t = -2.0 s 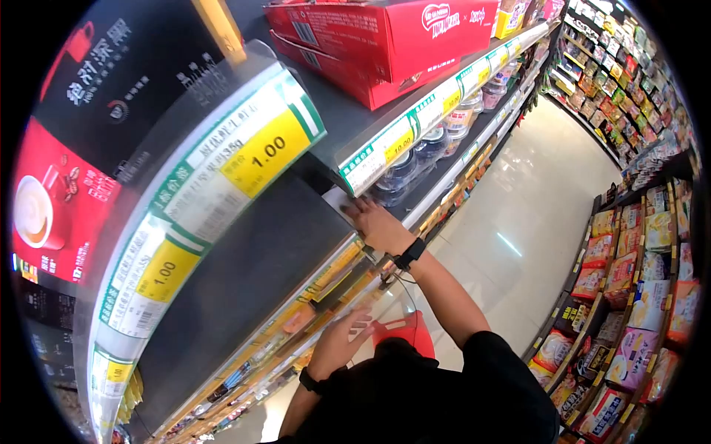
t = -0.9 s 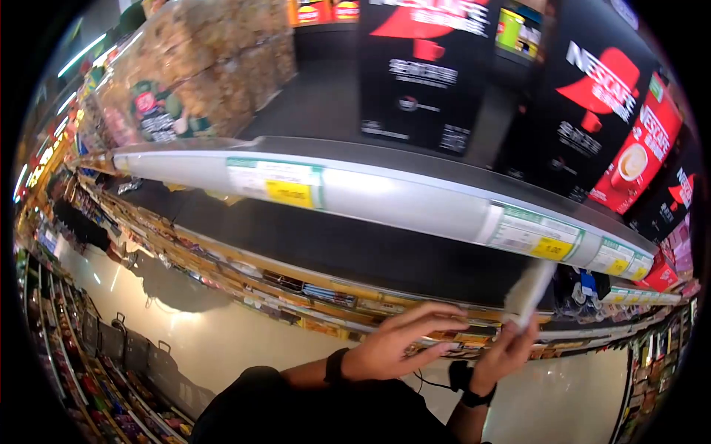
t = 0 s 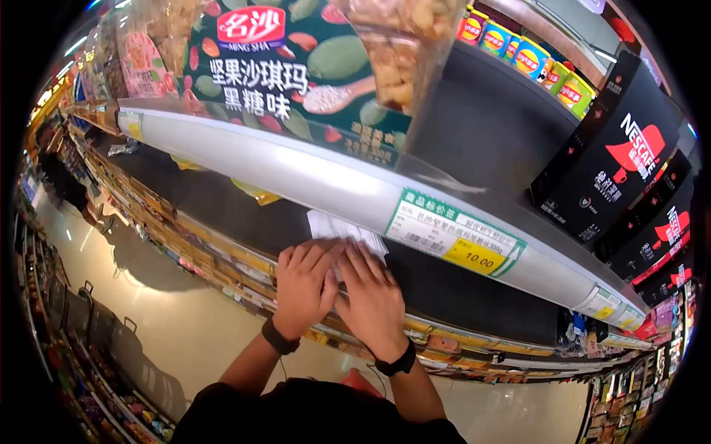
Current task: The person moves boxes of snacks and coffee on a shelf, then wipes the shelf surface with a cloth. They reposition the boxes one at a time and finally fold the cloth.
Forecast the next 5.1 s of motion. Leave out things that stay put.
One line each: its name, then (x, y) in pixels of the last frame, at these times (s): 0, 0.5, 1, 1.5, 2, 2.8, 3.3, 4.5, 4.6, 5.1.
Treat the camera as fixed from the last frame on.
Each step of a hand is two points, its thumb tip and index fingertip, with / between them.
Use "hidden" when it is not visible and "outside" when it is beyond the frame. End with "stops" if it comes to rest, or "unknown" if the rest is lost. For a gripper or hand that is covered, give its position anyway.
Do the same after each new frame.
white cloth: (345, 235) (345, 238) (345, 240) (456, 277) (551, 319) (487, 296) (334, 204) (380, 184) (385, 186) (432, 209)
left hand: (333, 270)/(340, 244) (330, 274)/(340, 245) (320, 263)/(331, 241) (430, 303)/(446, 280) (528, 344)/(538, 323) (475, 337)/(472, 295) (329, 236)/(324, 218) (350, 210)/(363, 193) (359, 215)/(371, 197) (398, 221)/(404, 205)
right hand: (334, 285)/(344, 253) (332, 290)/(342, 255) (306, 299)/(329, 253) (419, 328)/(438, 293) (529, 357)/(534, 340) (449, 360)/(470, 319) (305, 266)/(312, 240) (330, 225)/(352, 202) (339, 227)/(361, 202) (385, 241)/(405, 229)

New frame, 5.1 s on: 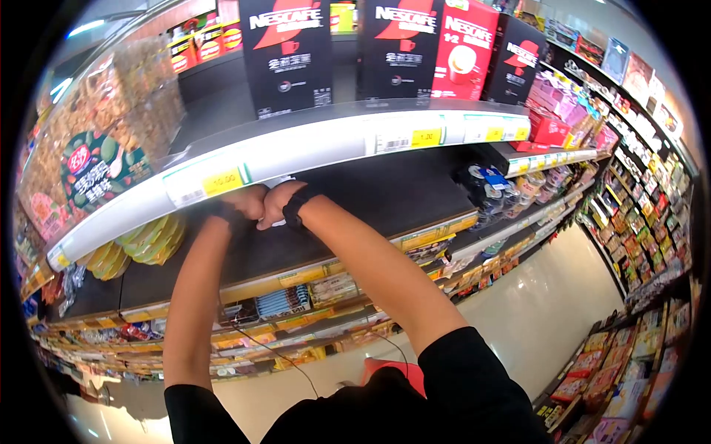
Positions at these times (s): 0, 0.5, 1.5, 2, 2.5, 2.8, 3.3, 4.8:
white cloth: (279, 184) (310, 175) hidden hidden (427, 178) (452, 184) (367, 198) (403, 196)
left hand: (260, 211)/(260, 197) (297, 207)/(299, 194) (424, 177)/(426, 165) (424, 171)/(429, 157) (423, 212)/(422, 193) (444, 219)/(450, 198) (371, 240)/(373, 213) (423, 187)/(441, 191)
right hand: (256, 231)/(271, 213) (290, 224)/(308, 208) (420, 192)/(418, 179) (417, 194)/(412, 178) (420, 222)/(425, 205) (446, 225)/(453, 208) (366, 251)/(367, 214) (421, 224)/(419, 203)

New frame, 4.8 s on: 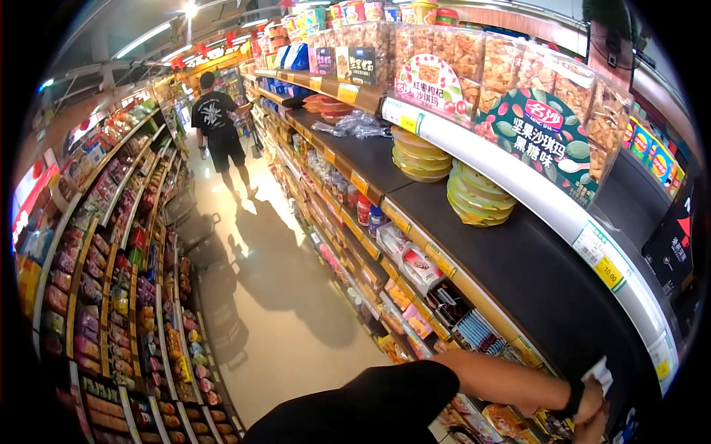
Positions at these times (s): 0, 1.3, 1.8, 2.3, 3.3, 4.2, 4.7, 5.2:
white cloth: (599, 376) (613, 389) (549, 411) (474, 438) outside outside outside outside
left hand: (608, 385)/(608, 401) (592, 425)/(605, 409) (516, 427)/(543, 416) (463, 434)/(472, 432) outside outside outside outside
right hand: (587, 408)/(602, 394) (602, 420)/(607, 415) (541, 436)/(556, 424) outside outside outside outside outside

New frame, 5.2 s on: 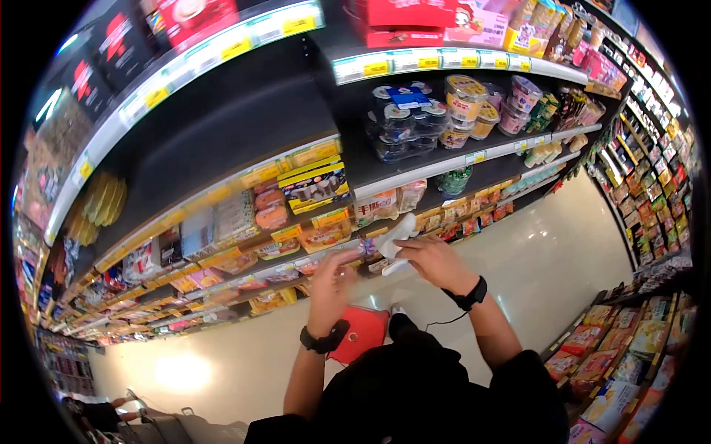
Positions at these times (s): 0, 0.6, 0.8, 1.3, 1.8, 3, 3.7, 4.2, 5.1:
white cloth: (394, 244) (408, 212) (410, 208) (419, 216) (399, 188) (365, 173) (363, 173) (363, 183) (363, 183)
left hand: (352, 270)/(354, 251) (409, 216)/(402, 199) (399, 208)/(394, 195) (406, 206)/(404, 193) (405, 195)/(385, 177) (377, 191)/(369, 176) (386, 191)/(376, 174) (401, 142)/(398, 132) (393, 1)/outside
right hand: (413, 262)/(400, 255) (430, 208)/(418, 190) (428, 192)/(423, 173) (437, 194)/(432, 178) (420, 185)/(418, 173) (385, 188)/(380, 177) (395, 179)/(390, 168) (445, 117)/(447, 111) (439, 10)/outside

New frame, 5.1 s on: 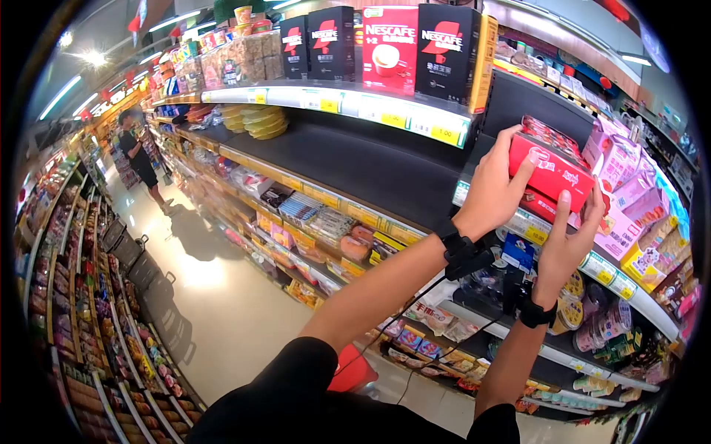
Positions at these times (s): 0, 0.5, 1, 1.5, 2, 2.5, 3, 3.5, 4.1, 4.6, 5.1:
open red box of snack bars: (551, 159) (559, 163) (575, 180) (488, 246) (367, 224) (344, 190) (348, 168) (357, 164) (357, 163) (359, 163) (363, 166)
left hand: (532, 159)/(518, 129) (535, 169)/(520, 131) (525, 244)/(510, 145) (377, 328)/(396, 240) (285, 271)/(291, 214) (295, 205)/(299, 175) (309, 174)/(310, 151) (322, 172)/(322, 154) (325, 176)/(323, 156) (327, 180)/(330, 163) (342, 213)/(340, 188)
right hand: (567, 191)/(592, 179) (582, 201)/(603, 184) (601, 286)/(634, 284) (470, 393)/(540, 404) (352, 320)/(412, 330) (340, 230)/(366, 220) (335, 194)/(358, 179) (351, 187)/(367, 176) stops

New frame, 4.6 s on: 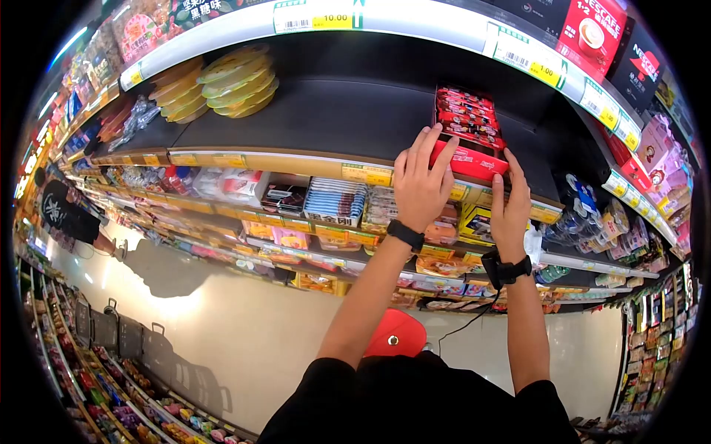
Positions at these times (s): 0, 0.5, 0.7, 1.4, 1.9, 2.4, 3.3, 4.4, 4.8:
left hand: (447, 165)/(453, 138) (460, 203)/(462, 171) (459, 202)/(462, 173) (465, 218)/(466, 185) (466, 222)/(466, 188) (467, 233)/(468, 200) (476, 233)/(469, 200) (638, 184)/(633, 152) (636, 174)/(630, 142)
right hand: (499, 175)/(507, 152) (499, 176)/(507, 152) (500, 177)/(508, 153) (500, 177)/(508, 152) (499, 177)/(508, 152) (500, 177)/(509, 153) (511, 193)/(526, 160) (645, 195)/(654, 189) (648, 186)/(659, 171)

